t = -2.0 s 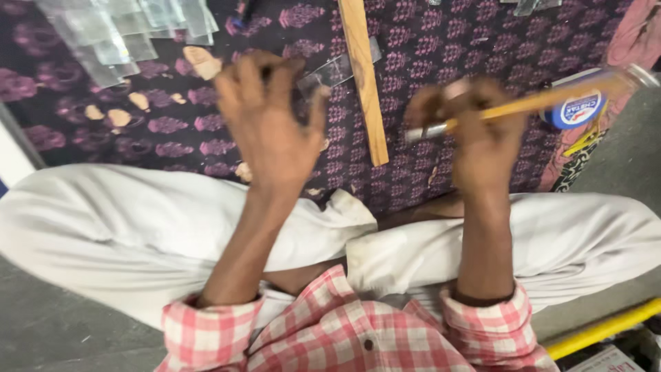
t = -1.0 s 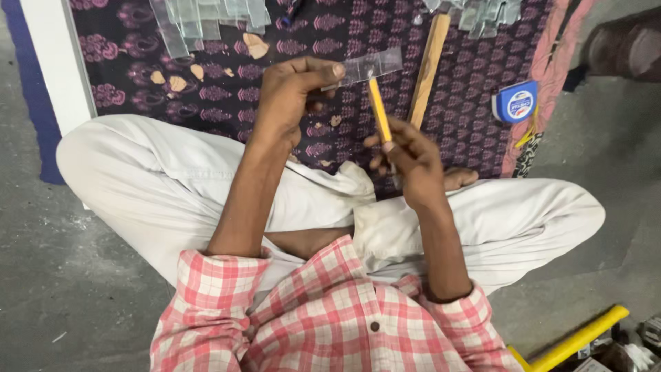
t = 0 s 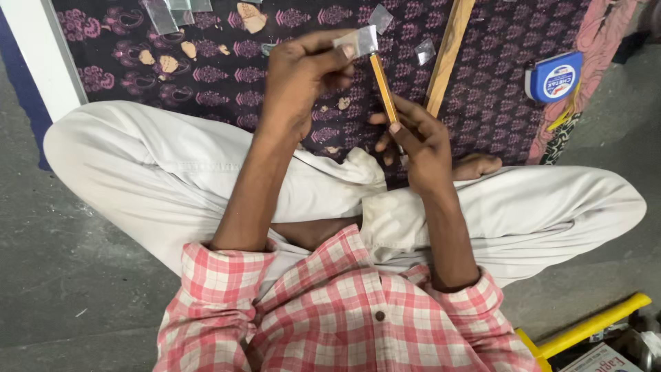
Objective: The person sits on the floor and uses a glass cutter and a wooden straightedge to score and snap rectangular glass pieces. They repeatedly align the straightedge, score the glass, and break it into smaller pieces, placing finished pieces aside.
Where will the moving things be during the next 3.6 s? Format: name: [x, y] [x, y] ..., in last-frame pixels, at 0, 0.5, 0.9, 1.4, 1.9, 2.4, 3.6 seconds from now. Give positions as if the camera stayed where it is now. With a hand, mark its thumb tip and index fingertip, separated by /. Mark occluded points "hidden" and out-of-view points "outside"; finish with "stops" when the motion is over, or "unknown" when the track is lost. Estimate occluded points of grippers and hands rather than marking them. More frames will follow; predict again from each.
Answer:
yellow glass cutter: [386, 101] [379, 98] [383, 94] [384, 92] [388, 89] [388, 87] [379, 99]
left hand: [348, 48]/[353, 32] [347, 51]/[328, 19] [348, 47]/[344, 37] [344, 45]/[324, 19] [343, 46]/[328, 23] [342, 43]/[316, 20] [348, 45]/[324, 21]
right hand: [392, 125]/[388, 96] [386, 122]/[383, 92] [390, 121]/[389, 95] [400, 115]/[391, 99] [402, 115]/[394, 97] [402, 118]/[395, 97] [391, 132]/[391, 105]

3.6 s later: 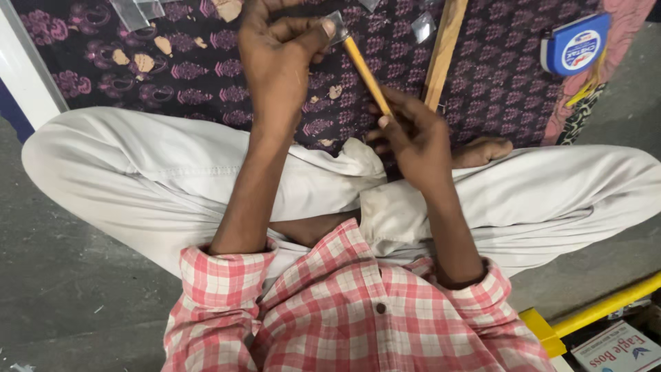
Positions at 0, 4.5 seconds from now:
wooden straightedge: [445, 50] [448, 10]
left hand: [329, 24]/outside outside
right hand: [384, 118]/[383, 88] [391, 86]/[405, 74]

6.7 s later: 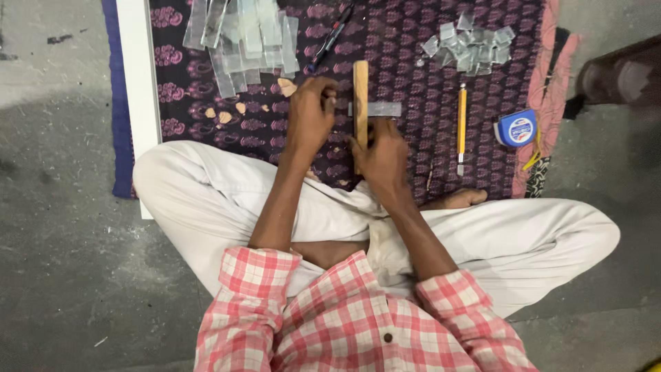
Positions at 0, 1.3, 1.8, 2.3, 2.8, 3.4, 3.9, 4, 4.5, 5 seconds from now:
yellow glass cutter: [462, 126] [460, 119] [379, 143] [376, 131] [385, 145] [369, 144] [371, 153] [370, 152] [383, 155] [364, 169]
wooden straightedge: [360, 109] [347, 108] [348, 108] [351, 115] [348, 107] [350, 119] [353, 116] [354, 118] [356, 122] [363, 117]
left hand: [332, 100]/[336, 80] [351, 134]/[350, 73] [351, 131]/[350, 71] [345, 121]/[355, 78] [352, 129]/[353, 69] [349, 128]/[353, 82] [352, 133]/[355, 82] [351, 129]/[355, 84] [356, 129]/[353, 99] [360, 127]/[362, 87]
right hand: [352, 140]/[371, 122] [429, 131]/[440, 129] [363, 125]/[370, 121] [361, 108]/[361, 97] [366, 119]/[365, 105] [359, 120]/[361, 112] [361, 132]/[366, 113] [361, 129]/[364, 113] [366, 129]/[369, 123] [360, 157]/[366, 143]

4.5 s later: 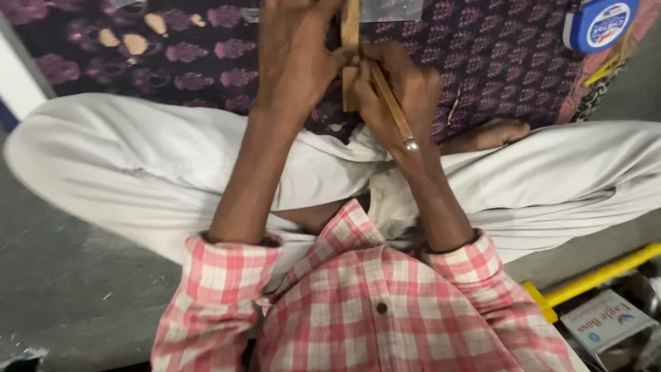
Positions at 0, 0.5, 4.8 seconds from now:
yellow glass cutter: [389, 101] [358, 120] [435, 93]
right hand: [364, 53]/[369, 41] [357, 96]/[365, 76] [412, 51]/[426, 31]

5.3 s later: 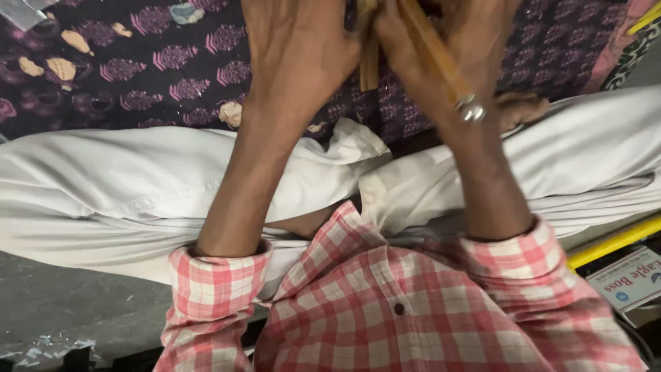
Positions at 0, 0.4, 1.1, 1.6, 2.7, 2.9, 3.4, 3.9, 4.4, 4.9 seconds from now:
yellow glass cutter: [464, 161] [450, 183] [609, 346] outside [651, 181] [638, 155] [521, 223] [551, 272] [552, 263] [549, 268]
wooden straightedge: hidden hidden [528, 2] outside stops
clear glass strip: hidden hidden outside outside outside outside outside [411, 2] outside outside

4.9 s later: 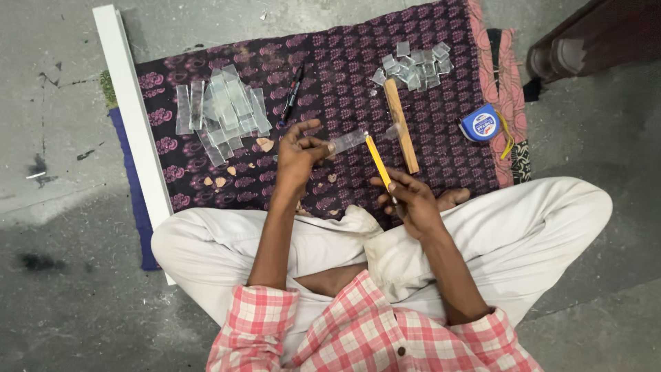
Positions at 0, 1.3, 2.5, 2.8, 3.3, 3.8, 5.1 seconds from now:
yellow glass cutter: [381, 168] [379, 163] [366, 165] [372, 163] [356, 172] stops
clear glass strip: [347, 142] [339, 157] [347, 143] [340, 138] [327, 132] [324, 133] hidden
left hand: [329, 148]/[317, 122] [346, 126]/[326, 92] [340, 147]/[330, 123] [336, 144]/[334, 132] [331, 138]/[329, 131] [325, 138]/[321, 129] [289, 129]/[292, 109]
right hand: [391, 185]/[383, 169] [392, 181]/[385, 168] [383, 184]/[375, 171] [388, 180]/[385, 167] [377, 140]/[374, 113] [348, 161]/[345, 128] [404, 60]/[408, 57]

